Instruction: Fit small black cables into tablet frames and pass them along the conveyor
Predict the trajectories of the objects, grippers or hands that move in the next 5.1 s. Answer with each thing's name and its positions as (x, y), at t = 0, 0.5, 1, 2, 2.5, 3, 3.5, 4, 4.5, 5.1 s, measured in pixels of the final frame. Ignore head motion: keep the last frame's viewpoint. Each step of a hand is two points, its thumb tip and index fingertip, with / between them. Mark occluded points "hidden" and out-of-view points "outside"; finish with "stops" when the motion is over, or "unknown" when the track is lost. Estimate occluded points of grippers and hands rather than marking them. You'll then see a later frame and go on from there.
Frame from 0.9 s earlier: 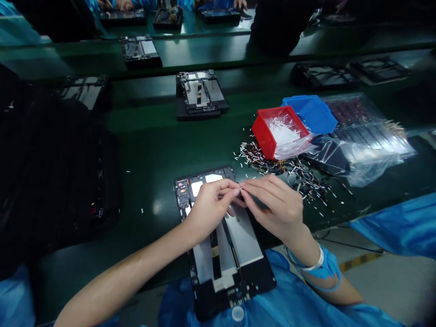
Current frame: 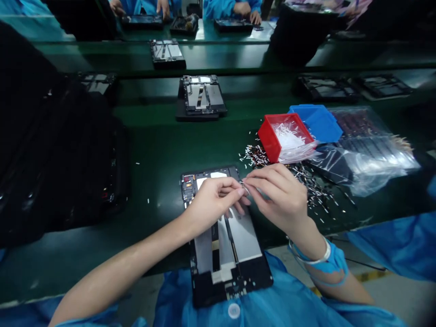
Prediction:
open black tablet frame: (225, 236) (225, 236) (225, 236) (219, 228) (217, 228) (214, 228) (214, 229) (209, 204) (222, 87) (191, 83)
small black cable: (243, 186) (195, 226) (194, 223) (196, 208) (195, 204) (196, 218) (194, 219) (181, 183) hidden hidden
small black cable: hidden hidden hidden hidden hidden hidden hidden hidden (307, 181) (312, 171)
left hand: (247, 189)/(245, 198) (166, 239)/(171, 226) (181, 257)/(187, 236) (193, 262)/(199, 236) (198, 248)/(200, 222) (184, 236)/(189, 220) (175, 246)/(177, 226) (180, 240)/(166, 200) (215, 98)/(202, 85) (235, 141)/(237, 136)
right hand: (249, 184)/(242, 189) (197, 218)/(201, 220) (197, 213)/(199, 215) (197, 200)/(200, 202) (201, 196)/(204, 198) (199, 205)/(206, 212) (268, 185)/(265, 182) (252, 204)/(239, 187) (310, 178)/(307, 180) (318, 168)/(321, 170)

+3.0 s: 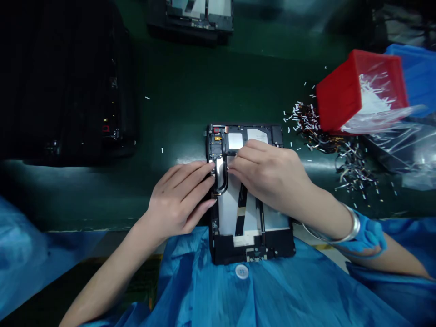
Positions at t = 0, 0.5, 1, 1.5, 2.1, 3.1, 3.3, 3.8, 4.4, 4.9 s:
open black tablet frame: (250, 194) (251, 196) (260, 164) outside outside stops
open black tablet frame: (402, 23) (402, 23) (402, 23) (402, 23) (402, 23) (402, 23) (402, 23) (402, 23) (402, 23) (351, 2)
small black cable: (225, 180) (225, 180) (219, 128) hidden hidden hidden hidden hidden hidden hidden
small black cable: hidden hidden hidden (369, 158) (395, 145) (332, 132) (336, 129) (325, 131) (330, 115) (391, 99)
left hand: (211, 198)/(218, 181) (198, 207)/(203, 185) (214, 202)/(196, 149) outside (313, 74)/(316, 66) (317, 146)/(333, 137) (319, 144)/(321, 146) (323, 137)/(324, 143) (335, 116)/(316, 131) (317, 26)/outside
right hand: (232, 164)/(235, 175) (342, 152)/(325, 150) (314, 174)/(290, 150) (375, 156)/(368, 158) (410, 142)/(409, 146) (351, 130)/(340, 130) (360, 129)/(351, 131) (342, 127)/(330, 130) (342, 116)/(331, 114) (402, 109)/(400, 90)

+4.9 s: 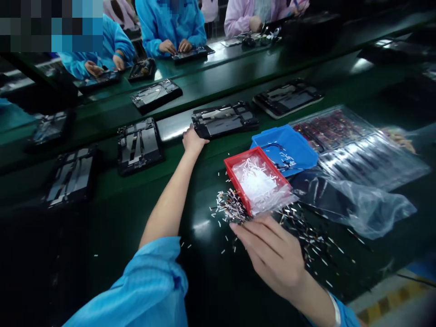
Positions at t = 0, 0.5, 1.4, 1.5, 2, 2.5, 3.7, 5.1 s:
open black tablet frame: (223, 118) (217, 161) (200, 275) (205, 275) (205, 275) (205, 275) (199, 276) (194, 281)
small black cable: (233, 232) (235, 232) (176, 324) outside (154, 298) (157, 291) (159, 278) (157, 275)
right hand: (248, 232)/(232, 228) (250, 231)/(234, 227) (170, 315)/(177, 287) (152, 326)/(159, 299) (153, 287)/(151, 277) (159, 270)/(159, 274) (160, 264)/(161, 269) (161, 260)/(158, 255)

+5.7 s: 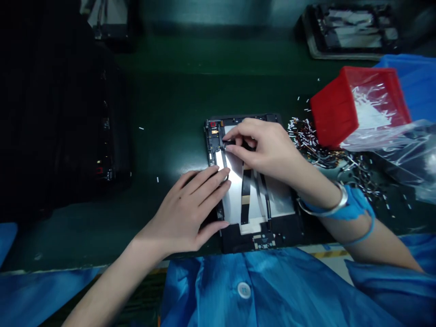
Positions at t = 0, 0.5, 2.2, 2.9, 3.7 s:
open black tablet frame: (252, 183) (253, 181) outside stops
small black cable: hidden hidden (379, 169) (344, 155) (319, 158)
left hand: (230, 220)/(232, 181) (230, 210)/(231, 172) (221, 53)/(215, 8) (352, 154)/(333, 170) (317, 164)/(321, 173)
right hand: (230, 147)/(225, 145) (227, 143)/(227, 149) (389, 167)/(372, 171) (344, 152)/(343, 157) (334, 158)/(317, 156)

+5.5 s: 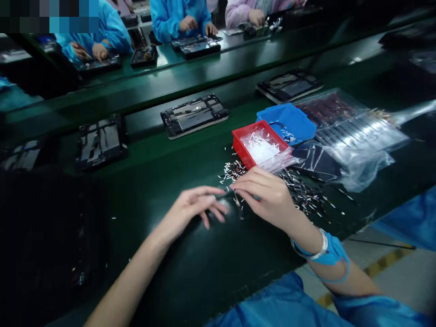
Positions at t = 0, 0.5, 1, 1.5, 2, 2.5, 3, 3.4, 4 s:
open black tablet frame: (194, 115) (198, 165) (201, 209) (204, 249) (204, 249) (204, 249) (201, 246) stops
small black cable: (230, 192) (236, 200) (237, 208) (207, 244) (168, 254) (170, 252) (171, 248) (171, 238) (171, 238)
right hand: (236, 186)/(229, 192) (244, 191)/(234, 198) (244, 194)/(232, 197) (204, 239)/(201, 232) (169, 249)/(167, 249) (169, 241)/(169, 244) (169, 234)/(172, 233) (173, 230)/(174, 234) (173, 229)/(174, 232)

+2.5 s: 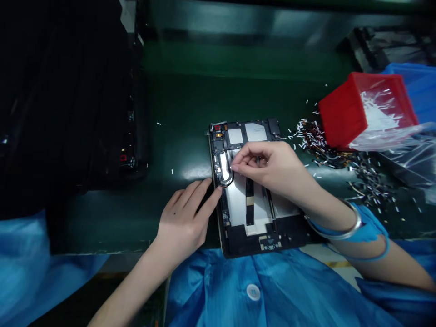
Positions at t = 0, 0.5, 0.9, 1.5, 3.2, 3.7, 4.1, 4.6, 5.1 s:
open black tablet frame: (256, 189) (255, 187) (255, 187) (254, 186) hidden (209, 17) stops
small black cable: (230, 178) (230, 175) (230, 167) (229, 166) hidden hidden hidden hidden hidden
small black cable: hidden hidden hidden hidden hidden (411, 198) (408, 189) (414, 143) (355, 162)
left hand: (201, 205)/(219, 190) (207, 207)/(227, 188) (208, 205)/(229, 191) (215, 202)/(234, 188) unknown
right hand: (233, 167)/(233, 170) (228, 161)/(235, 161) (230, 160)/(236, 163) (229, 159)/(234, 162) (396, 193)/(381, 190) (426, 199)/(412, 200) (422, 188)/(411, 191) (412, 168)/(401, 170) (374, 164)/(360, 164)

